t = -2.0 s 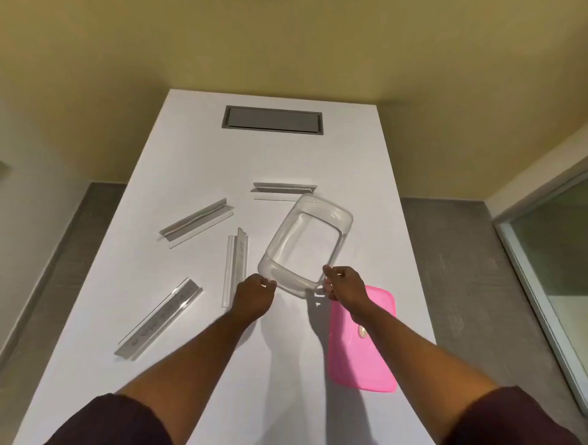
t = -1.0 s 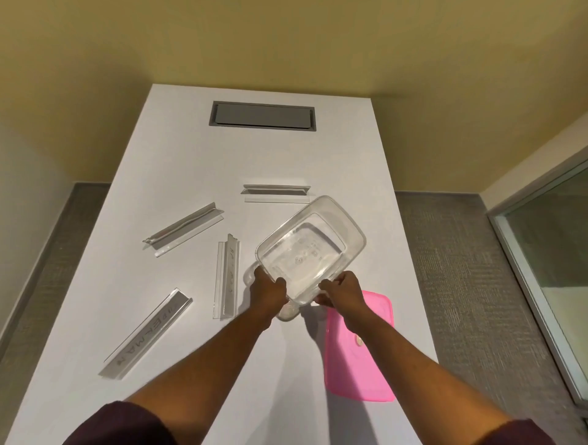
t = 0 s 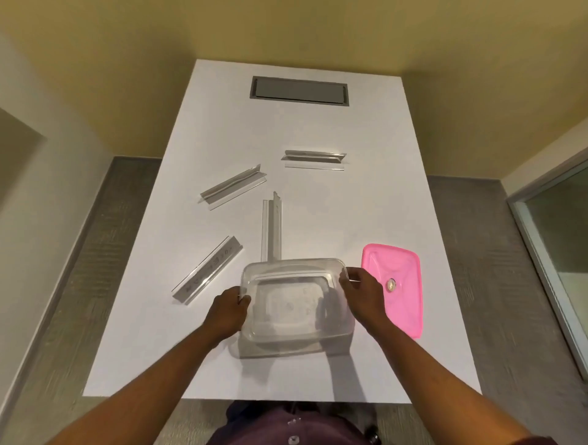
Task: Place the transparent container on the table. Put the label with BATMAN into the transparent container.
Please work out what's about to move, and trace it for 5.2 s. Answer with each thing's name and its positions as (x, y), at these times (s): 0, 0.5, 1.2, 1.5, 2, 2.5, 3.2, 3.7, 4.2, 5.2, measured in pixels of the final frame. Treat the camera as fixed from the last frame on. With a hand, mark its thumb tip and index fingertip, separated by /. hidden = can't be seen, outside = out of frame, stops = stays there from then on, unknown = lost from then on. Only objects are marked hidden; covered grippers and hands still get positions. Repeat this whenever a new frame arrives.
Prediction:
transparent plastic container: (296, 301) (289, 327) (287, 331) stops
BATMAN label holder: (273, 228) (273, 228) (273, 228) (273, 228) (273, 228) (273, 228) (282, 225) (290, 244) (286, 285) (289, 314)
left hand: (246, 296)/(246, 304) (236, 310)/(237, 323) (239, 303)/(229, 297) (242, 277)/(232, 272) (261, 218)/(254, 214) (271, 189)/(276, 185) (272, 189)/(274, 185) (253, 237)/(252, 222) (246, 293)/(248, 276) (255, 322)/(254, 304)
right hand: (343, 274)/(343, 273) (337, 311)/(339, 303) (330, 299)/(339, 291) (320, 275)/(324, 267) (281, 246)/(287, 252) (282, 241)/(284, 249) (288, 256)/(289, 255) (331, 262)/(331, 250) (330, 288)/(332, 272) (326, 323)/(327, 301)

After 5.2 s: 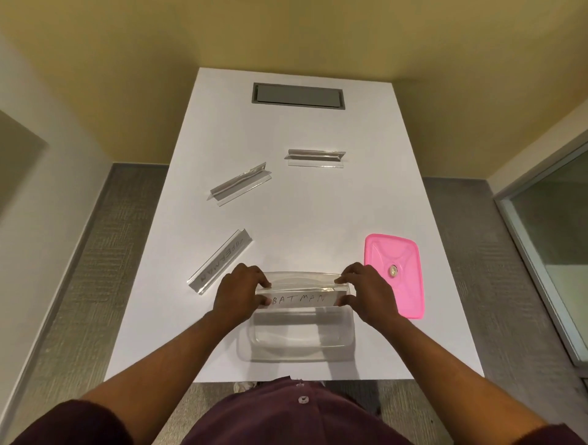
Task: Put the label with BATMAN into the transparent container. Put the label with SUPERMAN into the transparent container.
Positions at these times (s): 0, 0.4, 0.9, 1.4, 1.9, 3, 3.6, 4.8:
SUPERMAN label holder: (220, 261) (220, 261) (220, 261) (220, 261) (220, 261) (220, 261) (218, 257) (297, 216)
left hand: (272, 303)/(270, 287) (266, 303)/(267, 291) (259, 299)/(261, 295) (259, 299)/(262, 294) (265, 302)/(267, 295) (191, 293)/(184, 289) (188, 282)/(191, 286) (268, 249)/(264, 253)
right hand: (337, 302)/(337, 282) (337, 306)/(337, 295) (353, 314)/(348, 313) (352, 309)/(342, 309) (326, 298)/(327, 293) (246, 246)/(256, 235) (241, 242)/(243, 232) (286, 219)/(291, 217)

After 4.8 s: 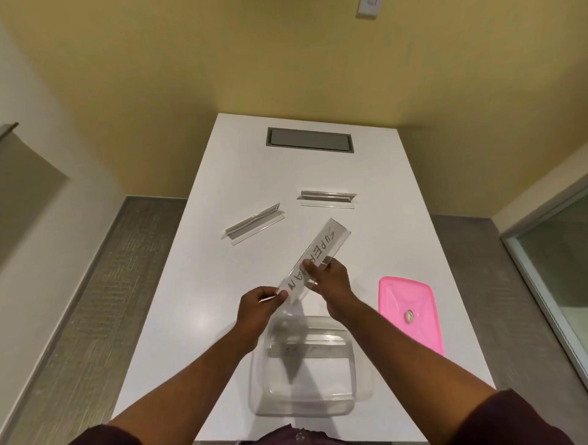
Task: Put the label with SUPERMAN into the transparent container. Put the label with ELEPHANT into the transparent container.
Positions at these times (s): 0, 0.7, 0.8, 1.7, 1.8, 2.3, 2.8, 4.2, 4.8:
SUPERMAN label holder: (314, 261) (327, 298) (328, 301) (315, 357) (313, 364) (310, 379) (311, 382) stops
left hand: (286, 295)/(282, 299) (293, 270)/(297, 256) (298, 283)/(302, 272) (295, 355)/(295, 340) (295, 363)/(294, 347) (287, 376)/(287, 359) (287, 374)/(288, 362) (248, 256)/(249, 266) (221, 221)/(223, 229)
right hand: (304, 264)/(309, 262) (328, 304)/(326, 286) (330, 308)/(324, 290) (340, 367)/(332, 336) (339, 374)/(330, 344) (337, 385)/(328, 357) (337, 387)/(328, 363) (311, 264)/(313, 264) (276, 209)/(282, 212)

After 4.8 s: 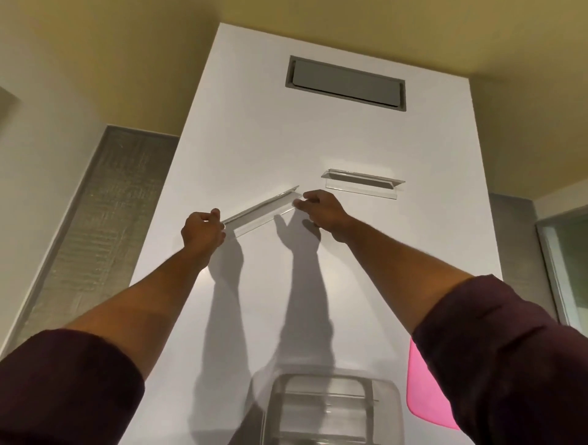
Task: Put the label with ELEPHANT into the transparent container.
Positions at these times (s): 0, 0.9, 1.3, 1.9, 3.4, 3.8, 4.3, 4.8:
ELEPHANT label holder: (262, 211) (276, 226) (303, 280) (332, 348) (331, 436) outside stops
left hand: (215, 209)/(217, 220) (232, 246)/(239, 227) (252, 284)/(263, 270) (290, 347)/(291, 326) outside/(292, 418) outside/(279, 428) (279, 441)/(282, 426) (280, 442)/(285, 424)
right hand: (293, 201)/(301, 201) (306, 215)/(317, 212) (342, 285)/(343, 267) (373, 363)/(374, 344) outside/(371, 414) outside outside/(378, 444) outside/(373, 439)

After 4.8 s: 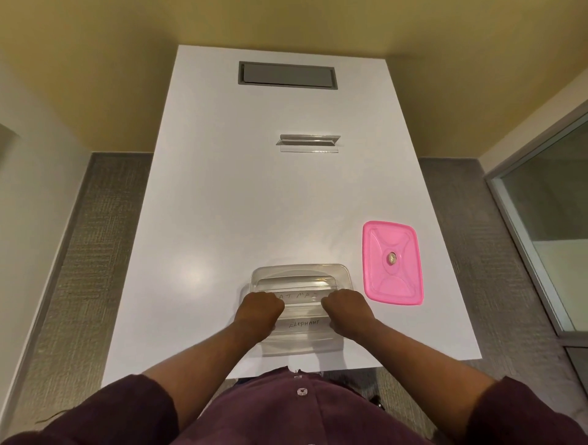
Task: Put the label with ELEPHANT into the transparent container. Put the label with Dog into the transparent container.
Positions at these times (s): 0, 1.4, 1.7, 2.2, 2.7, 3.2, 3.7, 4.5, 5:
Dog label holder: (309, 143) (309, 143) (309, 143) (306, 147) (301, 187) (298, 233) (297, 252) (303, 272) (303, 286)
left hand: (266, 320)/(268, 310) (274, 137)/(272, 146) (274, 129)/(275, 138) (280, 146)/(278, 140) (266, 185)/(271, 172) (270, 238)/(268, 220) (266, 254)/(264, 243) (269, 274)/(267, 267) (274, 289)/(273, 274)
right hand: (343, 316)/(337, 311) (334, 137)/(340, 147) (339, 133)/(337, 144) (335, 148)/(340, 151) (333, 185)/(337, 176) (335, 231)/(337, 219) (338, 251)/(339, 240) (334, 283)/(330, 257) (332, 293)/(327, 269)

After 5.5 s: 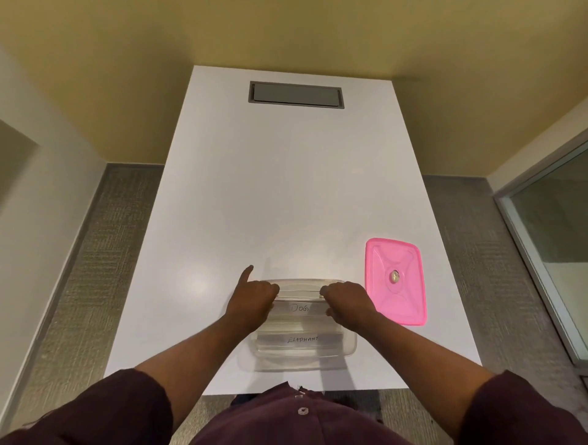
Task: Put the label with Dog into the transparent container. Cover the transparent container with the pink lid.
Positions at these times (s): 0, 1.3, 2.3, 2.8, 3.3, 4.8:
pink plastic lid: (395, 279) (395, 279) (395, 279) (394, 279) (400, 280) (303, 282)
left hand: (267, 301)/(269, 296) (267, 313)/(273, 308) (359, 264)/(356, 259) (380, 270)/(365, 266) (390, 267)/(376, 261) (257, 254)/(264, 257)
right hand: (331, 309)/(329, 295) (323, 302)/(328, 288) (396, 285)/(402, 278) (407, 291)/(422, 286) (417, 282)/(439, 278) (343, 252)/(350, 243)

